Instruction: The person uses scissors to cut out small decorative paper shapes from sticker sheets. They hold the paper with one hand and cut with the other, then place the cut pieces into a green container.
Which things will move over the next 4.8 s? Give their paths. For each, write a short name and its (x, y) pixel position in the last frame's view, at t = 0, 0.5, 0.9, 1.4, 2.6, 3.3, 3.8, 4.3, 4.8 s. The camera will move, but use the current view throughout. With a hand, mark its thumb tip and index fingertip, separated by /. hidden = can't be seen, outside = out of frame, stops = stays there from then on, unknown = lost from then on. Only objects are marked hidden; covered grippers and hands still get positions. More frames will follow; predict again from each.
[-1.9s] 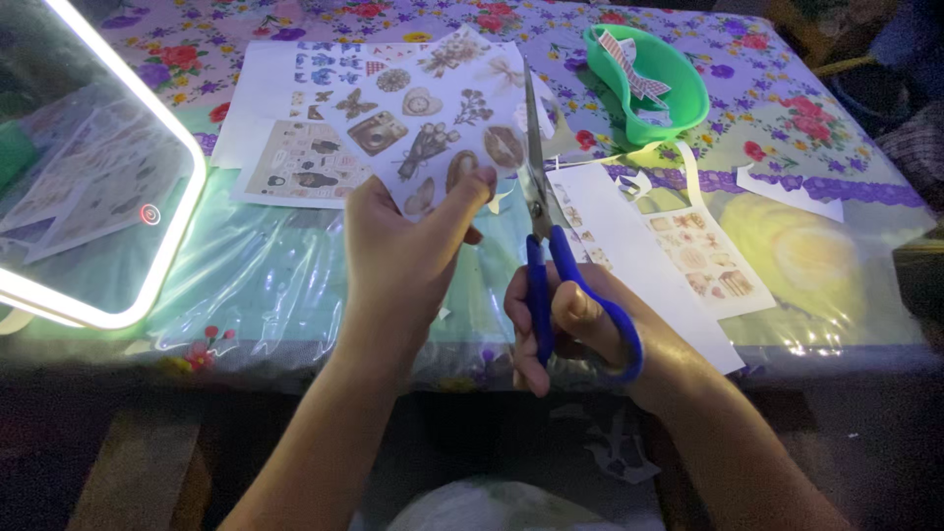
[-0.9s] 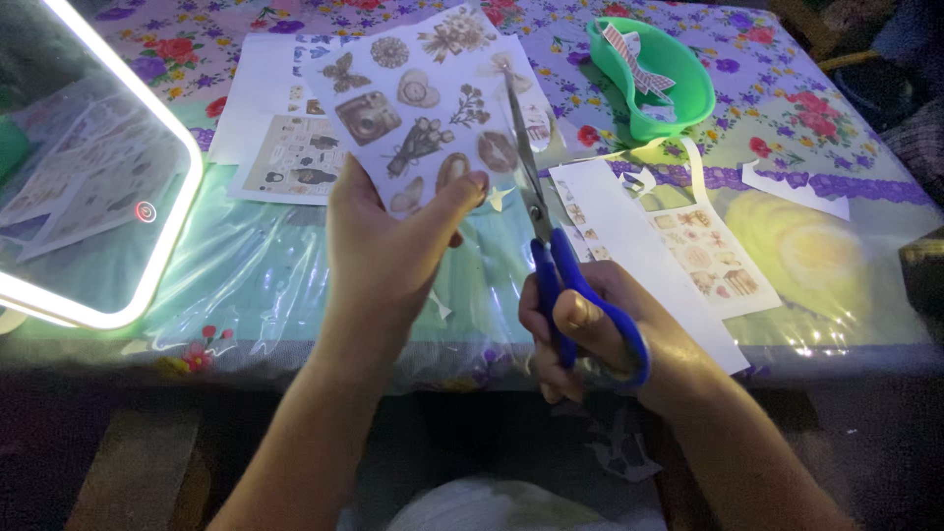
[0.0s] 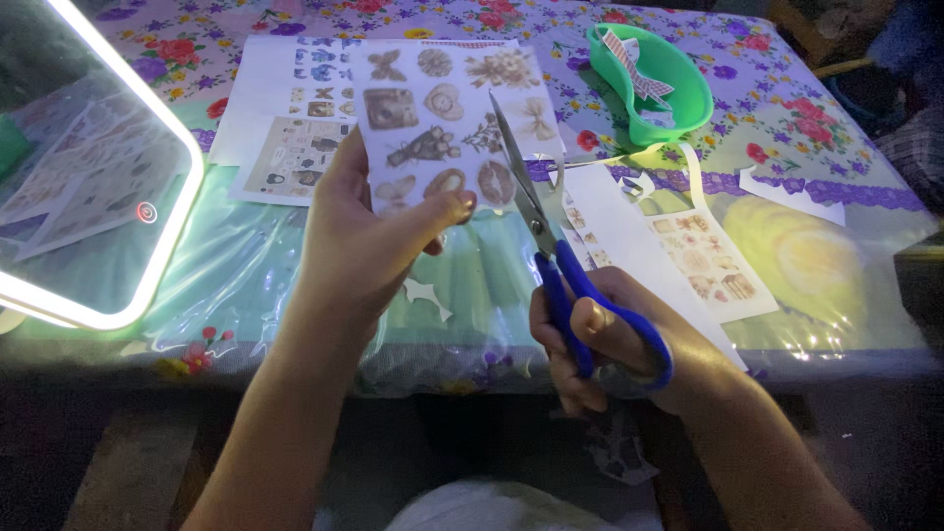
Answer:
blue-handled scissors: (544, 236) (531, 249) (521, 246) (536, 238) (531, 255) (559, 228) (565, 230) (569, 229) (577, 214)
sticker sheet with brown vintage motifs: (454, 125) (471, 126) (499, 120) (528, 145) (549, 149) (597, 189) (592, 192) (563, 203) (472, 246)
brown oval paper cutout: hidden (462, 175) (461, 162) (495, 189) (461, 150) (516, 164) (516, 163) (515, 154) (436, 156)
left hand: (462, 195)/(437, 141) (422, 153)/(372, 75) (458, 154)/(457, 184) (496, 182)/(489, 213) (467, 152)/(473, 175) (511, 166)/(506, 203) (515, 164)/(510, 203) (508, 146)/(509, 175) (438, 153)/(425, 178)
right hand: (593, 315)/(563, 355) (569, 340)/(562, 362) (531, 347)/(535, 365) (581, 322)/(540, 358) (601, 318)/(521, 365) (620, 295)/(539, 335) (626, 303)/(567, 342) (602, 323)/(583, 347) (565, 269)/(568, 315)

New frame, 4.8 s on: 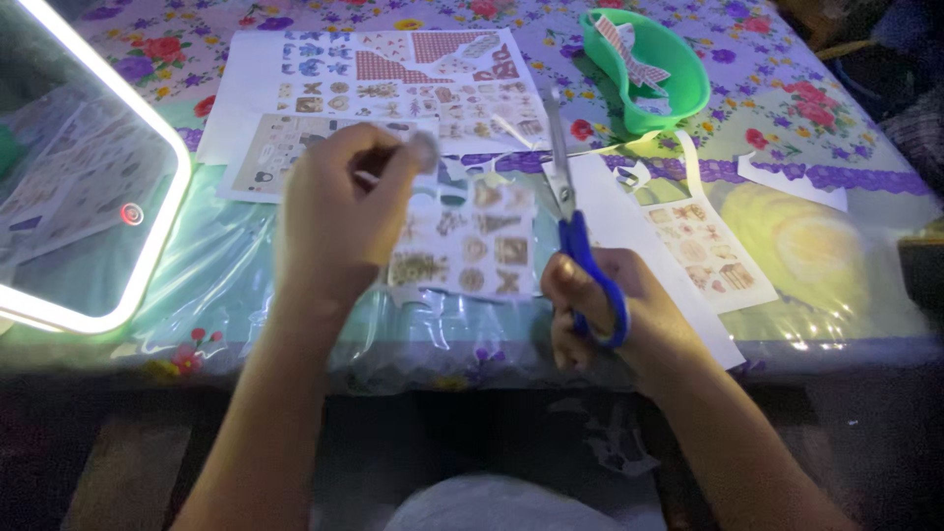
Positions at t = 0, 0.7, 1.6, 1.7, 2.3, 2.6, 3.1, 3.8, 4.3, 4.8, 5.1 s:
blue-handled scissors: (568, 207) (570, 204) (652, 137) (649, 132) (605, 168) (561, 212) (566, 215) (562, 243) (561, 247) (554, 251) (555, 256)
sticker sheet with brown vintage motifs: (465, 239) (465, 239) (476, 210) (483, 215) (402, 113) (403, 113) (432, 106) (462, 91) (464, 93) stops
brown oval paper cutout: (423, 150) (376, 216) stops
left hand: (425, 147)/(414, 173) (452, 280)/(361, 234) (414, 182)/(390, 147) (423, 159)/(410, 137) (445, 171)/(447, 188) (440, 170)/(443, 184) (442, 174)/(441, 172) (409, 110)/(414, 131) (413, 108)/(421, 125) (411, 115)/(426, 113) (413, 109)/(426, 110)
right hand: (556, 263)/(561, 309) (558, 261)/(561, 305) (603, 197)/(586, 201) (579, 210)/(576, 208) (635, 203)/(552, 243) (603, 284)/(543, 311) (619, 288)/(565, 320) (675, 306)/(596, 345) (698, 322)/(600, 356) (691, 324)/(600, 352) (685, 326)/(601, 349)

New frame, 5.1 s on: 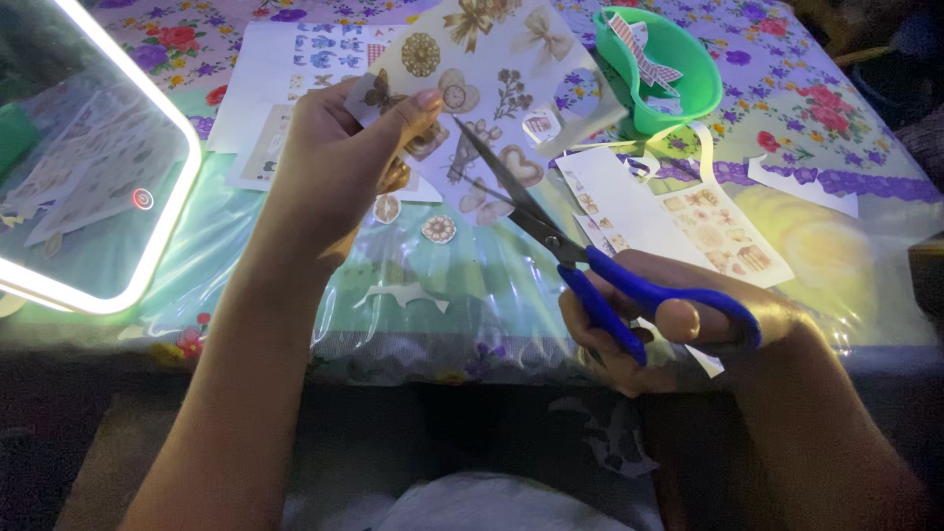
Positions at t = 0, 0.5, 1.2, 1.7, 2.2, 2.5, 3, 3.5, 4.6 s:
blue-handled scissors: (565, 251) (561, 272) (546, 282) (537, 254) (549, 229) (545, 248) (539, 231) (538, 221) (578, 257)
sticker sheet with brown vintage motifs: (481, 94) (502, 119) (514, 135) (492, 100) (467, 81) (496, 80) (575, 113) (601, 140) (623, 194)
pale butterfly paper cutout: hidden hidden hidden hidden hidden hidden hidden (498, 153) (503, 181)
left hand: (428, 103)/(440, 105) (439, 100)/(444, 131) (449, 110)/(456, 147) (406, 77)/(432, 111) (402, 80)/(420, 119) (387, 54)/(418, 75) (354, 18)/(387, 57) (492, 149)/(494, 187) (501, 181)/(497, 203)
right hand: (694, 321)/(608, 345) (695, 331)/(621, 364) (685, 341)/(604, 377) (647, 335)/(584, 368) (621, 305)/(577, 351) (621, 343)/(591, 370) (578, 318)/(567, 352) (591, 285)/(534, 336) (640, 347)/(605, 350)

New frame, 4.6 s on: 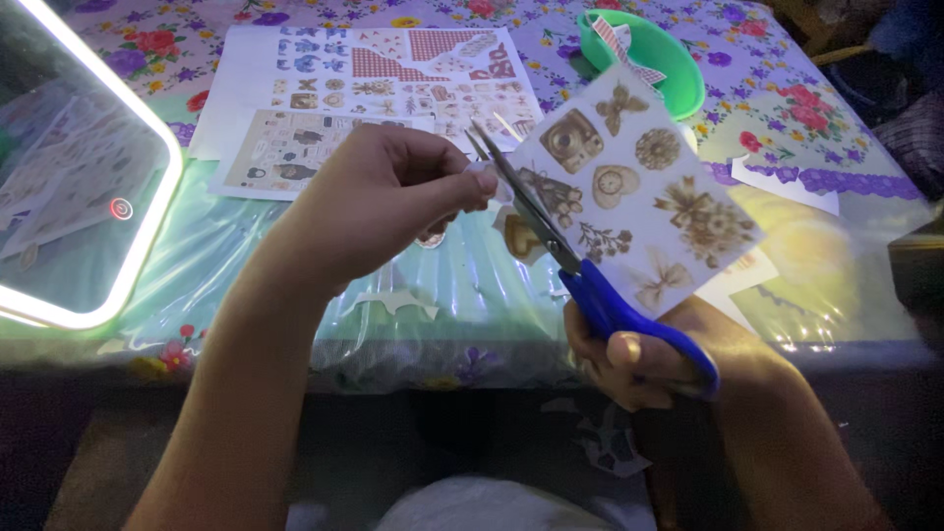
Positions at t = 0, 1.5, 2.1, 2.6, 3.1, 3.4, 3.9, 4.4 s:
blue-handled scissors: (568, 260) (590, 227) (590, 273) (545, 279) (552, 251) (542, 245) (542, 234) (560, 228)
sticker sheet with brown vintage motifs: (612, 195) (592, 233) (467, 76) (421, 79) (463, 115) (456, 112) (468, 126) (494, 137)
pale butterfly paper cutout: (491, 183) (410, 238) (410, 238) (410, 238) hidden hidden hidden hidden
left hand: (489, 183)/(485, 205) (551, 223)/(584, 179) (432, 67)/(417, 86) (379, 95)/(377, 114) (422, 125)/(426, 135) (416, 118)/(420, 134) (430, 144)/(438, 144) (461, 150)/(468, 155)
right hand: (632, 351)/(596, 352) (644, 299)/(628, 333) (669, 349)/(571, 378) (627, 363)/(566, 385) (639, 344)/(563, 362) (589, 340)/(560, 361) (584, 315)/(543, 349) (604, 304)/(542, 336)

